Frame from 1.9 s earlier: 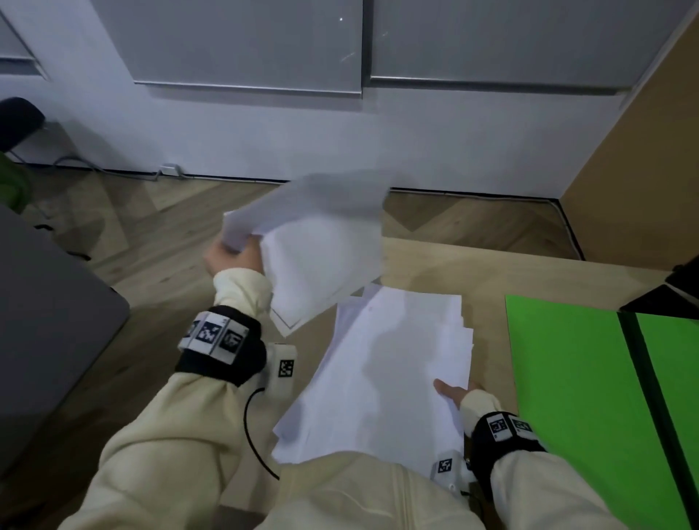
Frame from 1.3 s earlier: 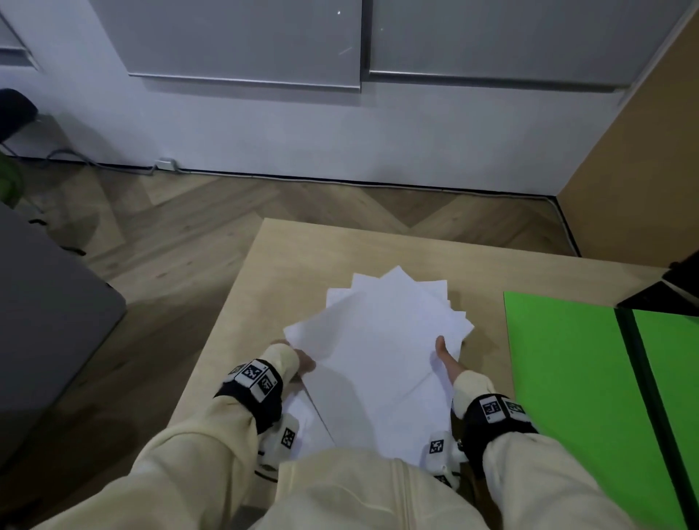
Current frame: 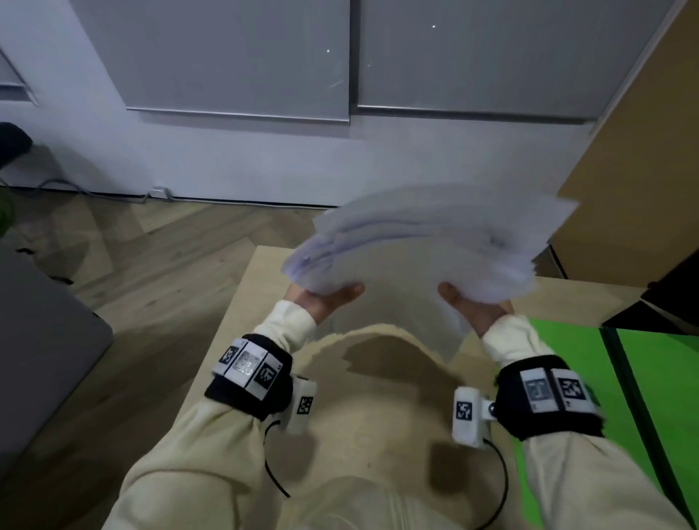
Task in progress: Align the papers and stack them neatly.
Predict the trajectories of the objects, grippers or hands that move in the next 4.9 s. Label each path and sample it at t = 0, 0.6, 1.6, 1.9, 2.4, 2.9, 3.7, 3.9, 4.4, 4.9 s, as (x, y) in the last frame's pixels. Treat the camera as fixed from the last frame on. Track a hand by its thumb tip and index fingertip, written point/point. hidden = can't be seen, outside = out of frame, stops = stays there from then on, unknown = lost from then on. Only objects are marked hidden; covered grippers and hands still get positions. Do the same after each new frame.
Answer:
stack of white papers: (410, 268) (395, 285) (398, 291) (395, 295) (413, 275) (386, 306) (383, 303) (359, 289) (376, 269) (368, 320)
left hand: (356, 286)/(347, 261) (340, 221)/(331, 234) (360, 221)/(340, 231) (342, 226)/(329, 229) (363, 278)/(349, 267) (336, 251)/(330, 253) (359, 240)/(345, 217) (293, 226)/(286, 217) (293, 267)/(282, 260) (289, 288)/(283, 291)
right hand: (444, 282)/(455, 268) (431, 291)/(442, 271) (460, 240)/(456, 240) (474, 238)/(468, 252) (459, 259)/(473, 253) (417, 310)/(428, 283) (419, 263)/(428, 270) (462, 307)/(469, 309) (454, 292)/(460, 287) (453, 287)/(454, 299)

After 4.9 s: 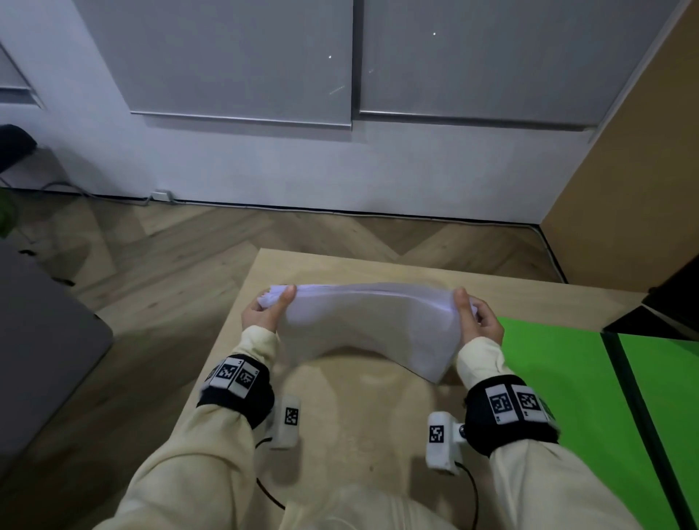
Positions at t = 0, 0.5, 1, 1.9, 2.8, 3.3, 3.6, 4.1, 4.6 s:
stack of white papers: (371, 322) (372, 321) (378, 315) (374, 335) (392, 329) (383, 315) (390, 284) (392, 310) (401, 293)
left hand: (293, 290)/(287, 293) (304, 284)/(298, 294) (316, 301)/(305, 296) (286, 276)/(286, 302) (370, 286)/(367, 276) (320, 285)/(323, 278) (332, 268)/(330, 268) (340, 248)/(333, 281) (374, 248)/(363, 258)
right hand: (456, 290)/(457, 302) (454, 295)/(457, 294) (440, 322)/(446, 308) (458, 294)/(459, 326) (436, 269)/(441, 283) (456, 282)/(449, 269) (459, 274)/(447, 253) (472, 262)/(464, 280) (463, 255)/(444, 265)

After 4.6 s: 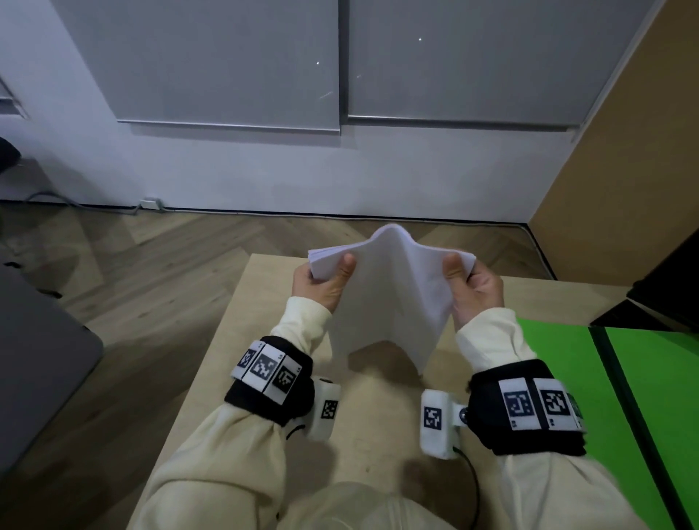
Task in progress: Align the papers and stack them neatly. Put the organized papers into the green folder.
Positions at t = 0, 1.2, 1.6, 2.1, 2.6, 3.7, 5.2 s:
stack of white papers: (390, 293) (377, 350) (372, 336) (366, 284) (368, 341) (370, 335) (450, 372)
left hand: (362, 250)/(352, 260) (354, 308)/(344, 311) (278, 340)/(282, 326) (294, 290)/(287, 282) (301, 336)/(285, 328) (338, 330)/(326, 297) (387, 363)/(391, 355)
right hand: (450, 254)/(431, 264) (400, 289)/(396, 292) (456, 293)/(449, 293) (438, 289)/(442, 284) (434, 337)/(444, 331) (397, 335)/(406, 324) (490, 376)/(502, 379)

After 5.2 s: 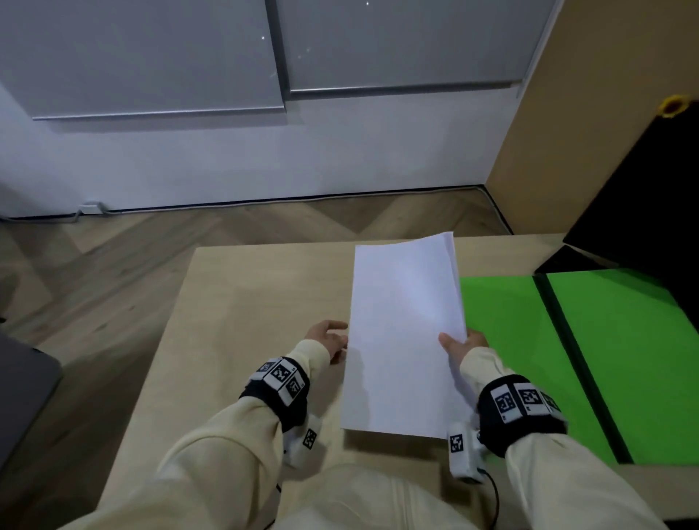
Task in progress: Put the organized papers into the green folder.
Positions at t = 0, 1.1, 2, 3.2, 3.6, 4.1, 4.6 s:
stack of white papers: (404, 337) (548, 360) (374, 348) (366, 351) (370, 354) (368, 351) (374, 354)
green folder: (579, 366) (563, 351) (313, 352) (272, 360) (284, 365) (293, 365) (324, 371)
left hand: (340, 337)/(344, 330) (435, 345)/(415, 340) (220, 324)/(208, 316) (238, 331)/(235, 314) (247, 332)/(244, 312) (261, 335)/(265, 314) (295, 334)/(288, 312)
right hand: (440, 335)/(453, 336) (590, 361)/(613, 360) (408, 338)/(426, 334) (390, 356)/(417, 334) (408, 370)/(437, 355) (396, 348)/(417, 364) (432, 373)/(439, 369)

